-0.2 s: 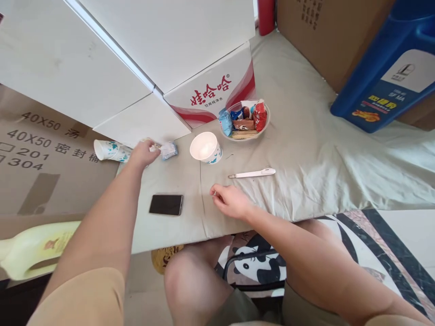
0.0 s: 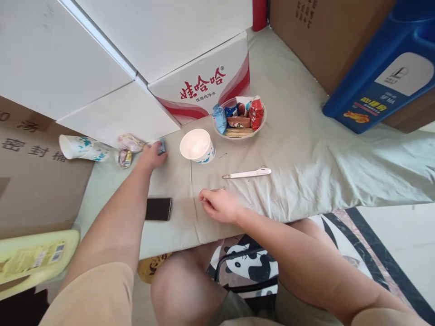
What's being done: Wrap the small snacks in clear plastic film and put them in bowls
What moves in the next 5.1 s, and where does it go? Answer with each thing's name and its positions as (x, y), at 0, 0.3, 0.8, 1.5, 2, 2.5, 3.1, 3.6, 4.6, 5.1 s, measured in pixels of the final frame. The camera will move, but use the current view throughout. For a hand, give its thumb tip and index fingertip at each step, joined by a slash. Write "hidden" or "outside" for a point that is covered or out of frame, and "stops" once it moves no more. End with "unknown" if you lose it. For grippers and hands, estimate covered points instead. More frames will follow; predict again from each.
blue snack packet: (161, 147) (137, 148) (216, 191) (211, 192) (201, 187) (205, 188) (207, 188) (206, 187) (217, 191) (215, 193)
clear plastic film sheet: (161, 146) (137, 147) (216, 187) (211, 190) (202, 186) (204, 187) (207, 187) (206, 186) (217, 188) (215, 189)
white utility knife: (248, 174) (248, 174) (248, 174) (248, 174) (238, 177) (213, 191) (219, 189) (225, 182) (220, 201) (220, 201)
left hand: (169, 156)/(164, 148) (130, 155)/(135, 144) (209, 200)/(222, 199) (209, 197)/(203, 179) (202, 191)/(195, 181) (207, 194)/(193, 173) (208, 193)/(199, 175) (206, 192)/(196, 176) (218, 200)/(216, 194) (217, 200)/(214, 197)
right hand: (205, 203)/(201, 202) (207, 206)/(202, 206) (218, 186)/(220, 175) (215, 194)/(220, 180) (246, 180)/(240, 174) (226, 190)/(217, 185) (236, 187)/(226, 182) (243, 180)/(235, 174) (226, 191)/(224, 180) (223, 195)/(221, 183)

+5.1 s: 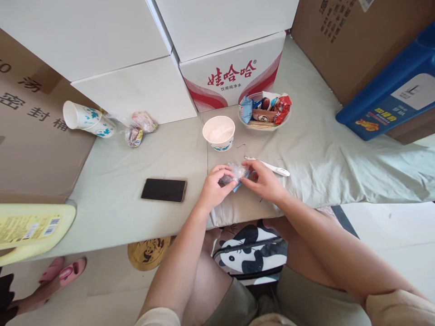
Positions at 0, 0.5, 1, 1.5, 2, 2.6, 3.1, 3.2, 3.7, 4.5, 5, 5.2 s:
blue snack packet: (235, 177) (230, 179) (230, 174) (233, 175) (233, 173) (233, 172) (237, 168) (237, 170) (236, 169) (290, 141) (262, 114) (265, 118)
clear plastic film sheet: (235, 173) (224, 175) (223, 173) (225, 172) (227, 172) (230, 172) (228, 170) (226, 171) (229, 179) (222, 176) (224, 180) (223, 181)
left hand: (237, 183)/(234, 180) (205, 164)/(204, 166) (204, 167)/(203, 168) (203, 167)/(199, 170) (209, 168)/(206, 169) (205, 167)/(204, 166) (194, 169)/(193, 172) (192, 167)/(191, 169) (224, 182)/(220, 185) (198, 176)/(197, 176) stops
right hand: (242, 179)/(240, 168) (249, 180)/(236, 172) (246, 178)/(237, 169) (252, 173)/(248, 173) (252, 169)/(248, 169) (260, 166)/(255, 164) (262, 177)/(257, 183) (256, 190)/(248, 194) (246, 186)/(241, 178) (275, 151)/(291, 141) (262, 125)/(256, 122) (266, 114)/(253, 105)

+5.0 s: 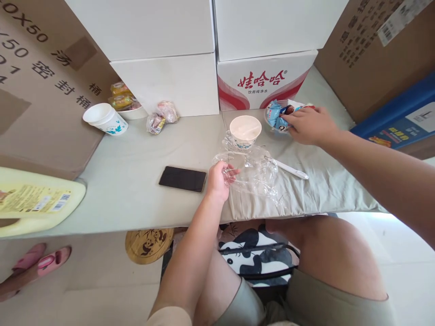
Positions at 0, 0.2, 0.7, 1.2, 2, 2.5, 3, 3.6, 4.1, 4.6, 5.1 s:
clear plastic film sheet: (250, 172) (249, 173) (248, 170) (246, 184) (243, 181) (255, 177) (254, 176) (253, 201) (250, 196) (252, 197) (249, 196)
left hand: (227, 165)/(226, 165) (226, 165)/(225, 165) (227, 165)/(225, 165) (217, 175)/(215, 160) (213, 178)/(211, 164) (243, 190)/(244, 188) (231, 194)/(237, 186) (245, 188)/(245, 185) (230, 168)/(229, 172) (245, 179)/(239, 182) (235, 172)/(231, 175)
right hand: (287, 127)/(282, 124) (296, 116)/(285, 107) (272, 187)/(271, 189) (279, 181)/(270, 178) (277, 209)/(264, 191) (279, 196)/(276, 199) (284, 186)/(284, 190) (281, 192)/(277, 196) (280, 190)/(275, 191) stops

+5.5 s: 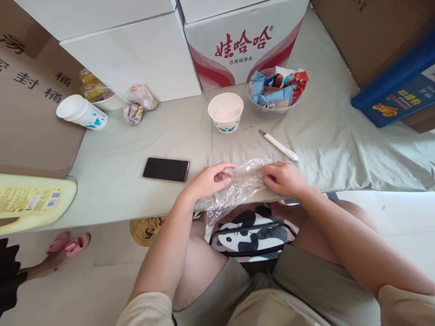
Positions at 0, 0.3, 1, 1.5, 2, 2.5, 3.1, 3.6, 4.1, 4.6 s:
clear plastic film sheet: (236, 187) (231, 186) (231, 186) (242, 174) (241, 162) (246, 161) (229, 167) (228, 169) (233, 170) (230, 173)
left hand: (229, 179)/(234, 170) (223, 165)/(223, 164) (226, 167)/(218, 174) (218, 166)/(216, 162) (201, 161)/(202, 164) (218, 169)/(210, 170) (192, 160)/(188, 167) (192, 162)/(190, 166) (188, 165)/(184, 169) (186, 163)/(182, 168)
right hand: (264, 175)/(259, 175) (264, 174)/(259, 175) (264, 174)/(259, 175) (284, 158)/(277, 158) (285, 157)/(283, 150) (289, 148)/(287, 150) (271, 175)/(270, 162) (269, 169)/(271, 169) (293, 150)/(290, 154) (274, 160)/(277, 158)

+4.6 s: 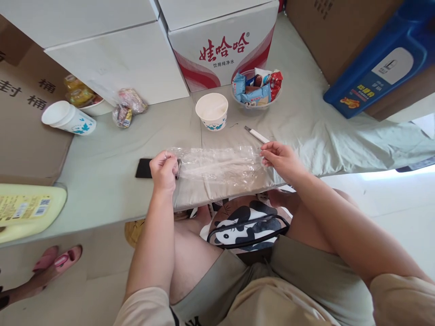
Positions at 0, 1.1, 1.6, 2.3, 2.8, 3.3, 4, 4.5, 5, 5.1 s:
clear plastic film sheet: (219, 166) (218, 167) (237, 159) (232, 180) (231, 177) stops
left hand: (177, 160)/(173, 164) (185, 160)/(181, 164) (197, 159)/(195, 163) (216, 171)/(213, 170) (218, 158)/(213, 158) (217, 159)/(214, 158) (208, 167)/(207, 163) (199, 157)/(194, 161) (199, 162)/(195, 159) (197, 160)/(194, 158)
right hand: (258, 151)/(261, 150) (250, 171)/(247, 157) (275, 149)/(274, 142) (271, 172)/(260, 168) stops

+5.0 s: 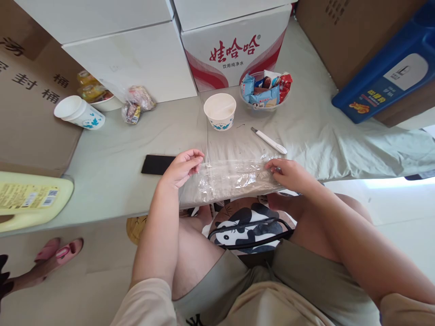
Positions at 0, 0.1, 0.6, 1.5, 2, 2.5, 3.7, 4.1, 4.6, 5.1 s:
clear plastic film sheet: (234, 177) (234, 177) (235, 178) (235, 178) (234, 179) (242, 168) (237, 161) (241, 163) (243, 183) (249, 186)
left hand: (205, 160)/(201, 157) (204, 158)/(200, 156) (204, 174)/(204, 169) (208, 173)/(204, 164) (207, 169)/(203, 161) (204, 162)/(200, 158) (206, 157)/(199, 149) (205, 165)/(201, 149) (209, 169)/(213, 155) (220, 158)/(215, 138)
right hand: (275, 172)/(266, 171) (275, 172)/(266, 171) (275, 171)/(266, 171) (275, 173)/(266, 171) (274, 171)/(265, 166) (282, 153)/(281, 144) (271, 155)/(273, 152) (279, 157)/(275, 146) (275, 182)/(258, 165) (246, 171)/(245, 169)

